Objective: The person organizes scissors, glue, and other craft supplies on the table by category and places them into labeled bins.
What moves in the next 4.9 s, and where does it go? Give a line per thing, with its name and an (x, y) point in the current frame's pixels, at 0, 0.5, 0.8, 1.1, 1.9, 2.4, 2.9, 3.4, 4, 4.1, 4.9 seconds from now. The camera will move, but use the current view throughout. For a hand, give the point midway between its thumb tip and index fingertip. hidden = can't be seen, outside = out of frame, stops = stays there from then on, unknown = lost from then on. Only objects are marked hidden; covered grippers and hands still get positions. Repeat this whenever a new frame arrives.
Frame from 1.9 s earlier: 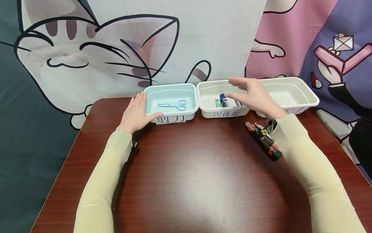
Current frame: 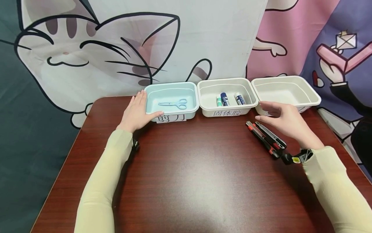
slim silver and black utility knife: (271, 135) (271, 135) (271, 135) (271, 135) (271, 135) (271, 134) (271, 134) (272, 130) (276, 119) (277, 116) (284, 95)
right hand: (258, 110) (267, 118) (270, 124) (270, 128) (269, 129) (269, 131) (268, 131) (270, 127) (275, 116) (276, 113) (283, 92)

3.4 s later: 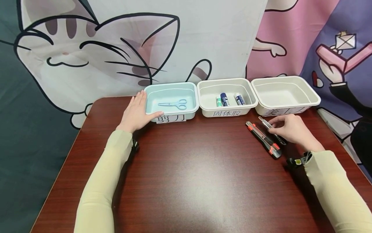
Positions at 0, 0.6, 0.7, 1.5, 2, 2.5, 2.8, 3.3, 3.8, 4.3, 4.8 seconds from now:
slim silver and black utility knife: (272, 130) (275, 120) (277, 116) (283, 95) (283, 88) (282, 88) (275, 98) stops
right hand: (270, 128) (274, 117) (276, 114) (283, 92) (282, 85) (281, 85) (281, 83) (287, 77) (287, 79) (280, 95) (268, 113)

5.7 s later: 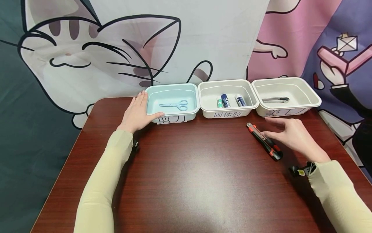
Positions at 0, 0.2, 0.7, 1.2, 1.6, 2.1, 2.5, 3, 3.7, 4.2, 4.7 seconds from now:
large red and black utility knife: (264, 141) (264, 141) (264, 141) (264, 141) (264, 141) (266, 139) (275, 131) (287, 113) (289, 85) (292, 73) (289, 89)
right hand: (265, 127) (264, 129) (261, 136) (261, 137) (261, 137) (262, 135) (272, 127) (286, 110) (289, 80) (292, 69) (288, 84)

